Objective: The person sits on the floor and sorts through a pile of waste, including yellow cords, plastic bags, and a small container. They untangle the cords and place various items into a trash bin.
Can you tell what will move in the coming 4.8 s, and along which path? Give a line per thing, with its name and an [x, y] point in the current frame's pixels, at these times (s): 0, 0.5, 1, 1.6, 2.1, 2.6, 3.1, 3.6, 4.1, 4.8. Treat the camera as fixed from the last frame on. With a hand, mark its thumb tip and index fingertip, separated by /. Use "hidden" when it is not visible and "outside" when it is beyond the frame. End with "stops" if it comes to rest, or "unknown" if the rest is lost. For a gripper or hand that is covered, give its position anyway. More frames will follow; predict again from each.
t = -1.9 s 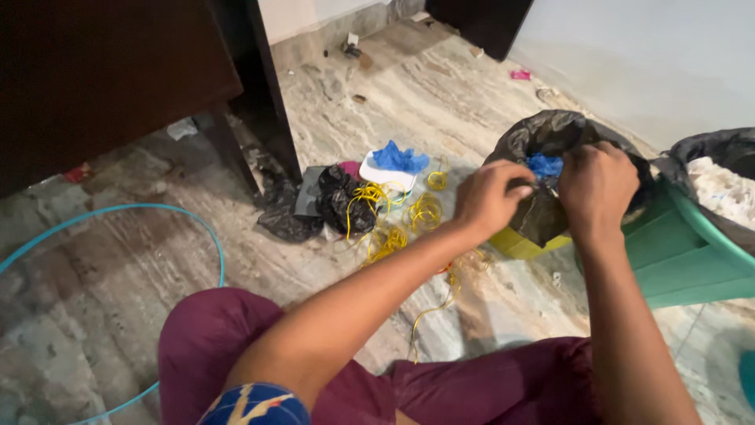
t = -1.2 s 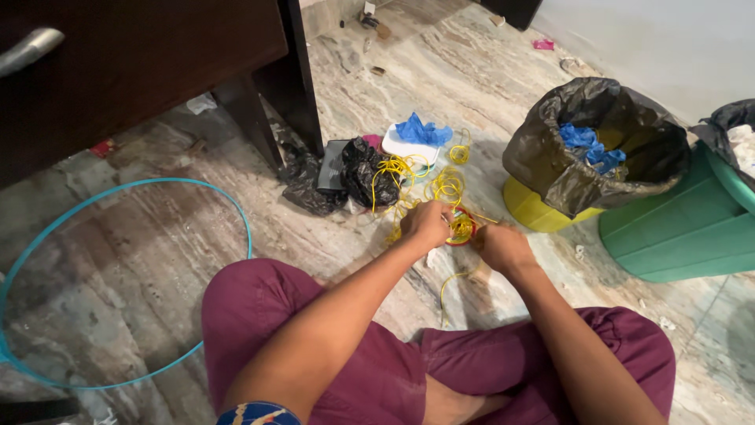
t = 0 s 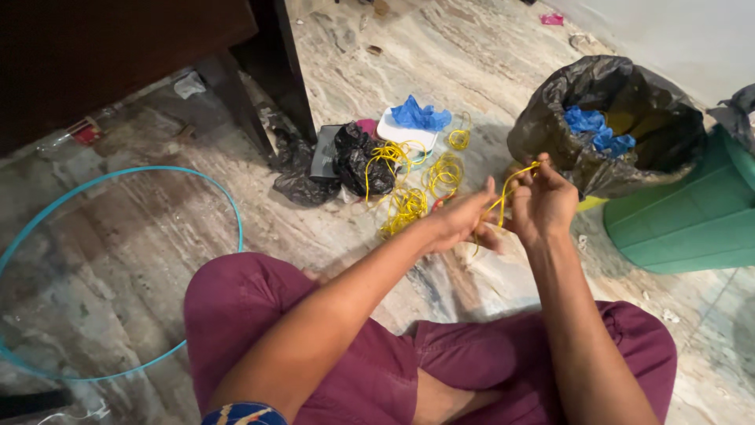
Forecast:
yellow cord: [507, 189] [470, 178] [516, 186] [490, 180] [524, 184] [600, 165] [593, 154] [586, 145] [586, 145] hidden
small tangled yellow cord: [471, 225] [471, 225] [471, 225] [471, 225] [471, 225] [471, 225] [471, 225] [464, 219] [471, 184] [612, 119]
left hand: [490, 185]/[509, 207] [465, 164]/[453, 184] [482, 208]/[487, 211] [475, 200]/[487, 199] [475, 184]/[475, 192] [531, 176]/[528, 183] [602, 129]/[612, 101] [446, 208]/[447, 202] [462, 179]/[464, 170] [593, 115]/[593, 110]
right hand: [544, 161]/[541, 155] [482, 178]/[477, 173] [549, 163]/[539, 183] [478, 175]/[488, 184] [510, 179]/[519, 165] [651, 135]/[614, 148] [622, 77]/[625, 87] [464, 227]/[456, 206] [484, 185]/[489, 178] [621, 122]/[624, 106]

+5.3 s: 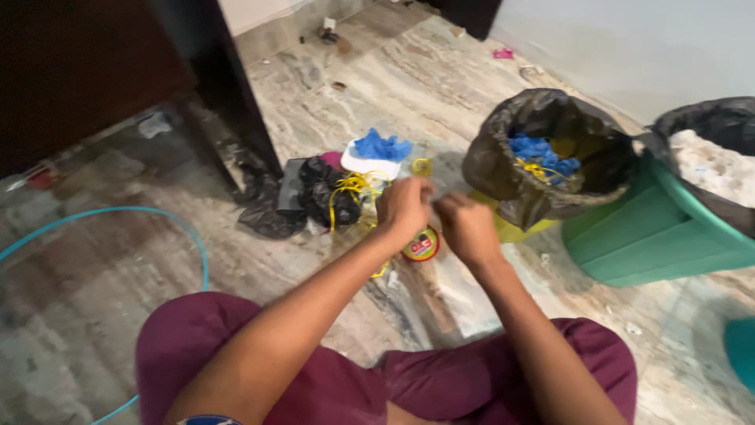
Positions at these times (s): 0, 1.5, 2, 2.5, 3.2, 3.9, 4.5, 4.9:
round red-rimmed container: [421, 243] [421, 243] [417, 232] [473, 180] [508, 169] [537, 160] stops
left hand: [428, 198]/[431, 192] [418, 206]/[424, 199] [395, 234]/[398, 226] [441, 183]/[442, 172] [529, 150]/[518, 142] [382, 232]/[389, 222] [520, 140]/[521, 130] [533, 150]/[533, 155]
right hand: [444, 212]/[437, 209] [443, 215]/[442, 212] [418, 246]/[444, 227] [476, 191]/[501, 162] [530, 158]/[539, 158] [394, 248]/[404, 249] [557, 141]/[559, 133] [553, 168]/[565, 161]

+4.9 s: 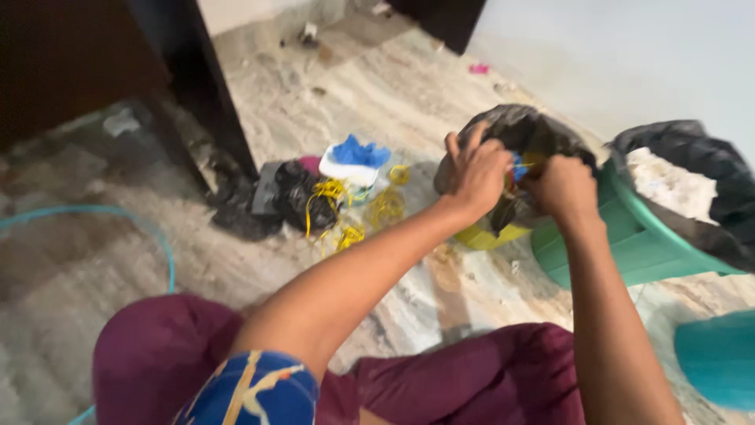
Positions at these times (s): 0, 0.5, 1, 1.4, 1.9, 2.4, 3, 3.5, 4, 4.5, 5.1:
yellow cord: hidden hidden [346, 267] [387, 218] [414, 211] [395, 206] [399, 213] [375, 217] [427, 199] [435, 193] [438, 185]
left hand: [506, 168]/[506, 172] [403, 202]/[399, 197] [365, 235]/[363, 229] [390, 223]/[391, 205] [367, 193]/[370, 154] [386, 183]/[384, 182] [394, 202]/[390, 210] [315, 146]/[319, 163] [388, 227]/[392, 236] [406, 230]/[401, 237] [400, 208]/[404, 207]
right hand: [524, 185]/[536, 179] [415, 225]/[422, 219] [366, 276]/[362, 251] [411, 224]/[404, 211] [442, 200]/[441, 193] [412, 224]/[407, 229] [407, 215]/[405, 223] [409, 261]/[409, 271] [443, 215]/[430, 203] [428, 197]/[423, 190] [435, 197]/[423, 195]

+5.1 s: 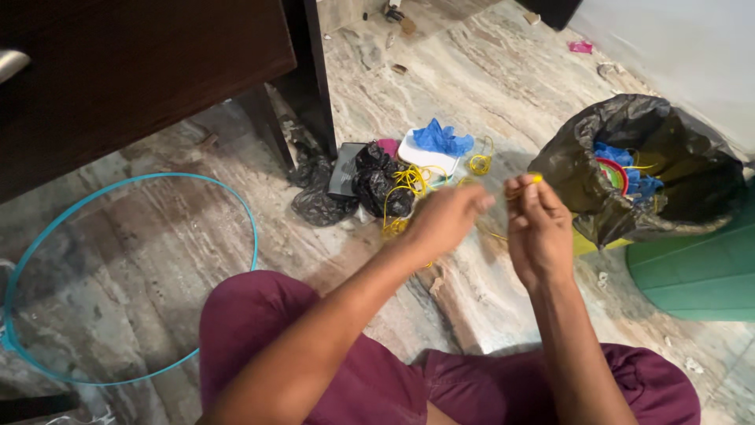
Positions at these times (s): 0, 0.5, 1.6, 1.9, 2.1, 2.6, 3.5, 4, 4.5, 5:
yellow cord: [533, 179] [473, 199] [643, 159] [633, 177] stops
yellow cord: hidden hidden hidden hidden hidden [445, 226] [480, 194] [467, 192] [485, 193] [476, 200]
left hand: [486, 201]/[490, 201] [471, 182]/[468, 181] [599, 170]/[617, 153] [481, 200]/[497, 185] [426, 225]/[440, 217] [440, 225]/[453, 204] [468, 176]/[458, 196] [376, 108]/[384, 128] [485, 200]/[473, 194] [379, 120]/[389, 129]
right hand: [527, 192]/[513, 189] [481, 210]/[466, 211] [645, 163]/[667, 168] [529, 204]/[534, 204] [452, 239]/[452, 232] [452, 254]/[449, 239] [501, 209]/[492, 212] [500, 219]/[493, 227] [493, 197]/[491, 198] [518, 232]/[506, 246]

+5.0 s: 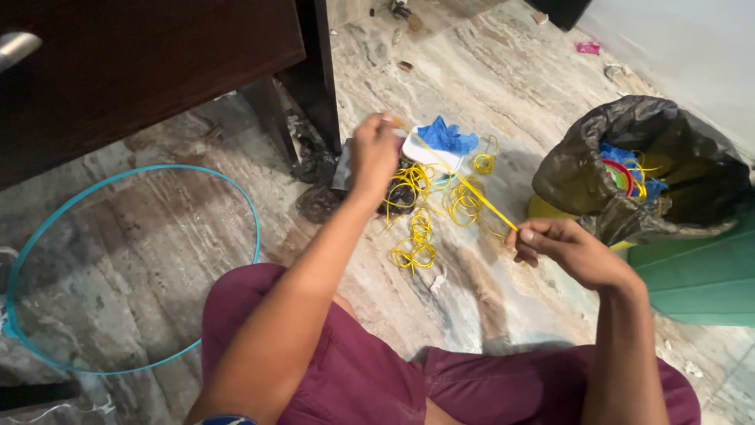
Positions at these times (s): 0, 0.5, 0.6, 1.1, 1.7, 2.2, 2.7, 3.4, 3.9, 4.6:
yellow cord: [484, 201] [469, 175] [473, 181] [493, 199] [463, 194] [490, 205] [541, 179] [524, 180] [502, 196] [583, 201]
left hand: [388, 118]/[398, 127] [454, 169]/[461, 175] [459, 160]/[466, 164] [388, 121]/[394, 131] [442, 163]/[444, 175] [487, 198]/[488, 198] [510, 237]/[498, 238] [499, 209]/[497, 211] [499, 193]/[495, 176] [572, 194]/[571, 199]
right hand: [525, 234]/[512, 248] [487, 212]/[495, 173] [473, 212]/[466, 194] [531, 229]/[517, 233] [484, 221]/[476, 223] [498, 210]/[493, 215] [532, 190]/[526, 181] [517, 193]/[509, 183] [504, 206]/[488, 208] [589, 212]/[574, 207]

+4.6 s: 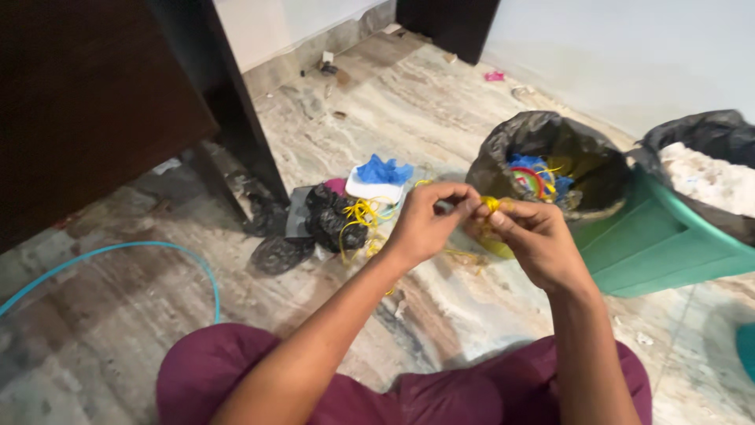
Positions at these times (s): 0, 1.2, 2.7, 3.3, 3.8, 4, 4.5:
yellow cord: [490, 205] [529, 167] stops
long yellow cord: [367, 251] [367, 251] [401, 218] [430, 231] [410, 224] [409, 223] [397, 199]
left hand: [476, 201]/[477, 206] [498, 179]/[509, 174] [354, 194]/[354, 189] [394, 241]/[378, 233] [379, 226]/[342, 237] [426, 223]/[420, 202] [308, 157]/[322, 176]
right hand: [495, 214]/[482, 212] [561, 162]/[560, 161] [460, 204]/[460, 207] [497, 189]/[500, 194] [484, 187]/[486, 190] [432, 212]/[433, 210] [456, 227]/[456, 235]

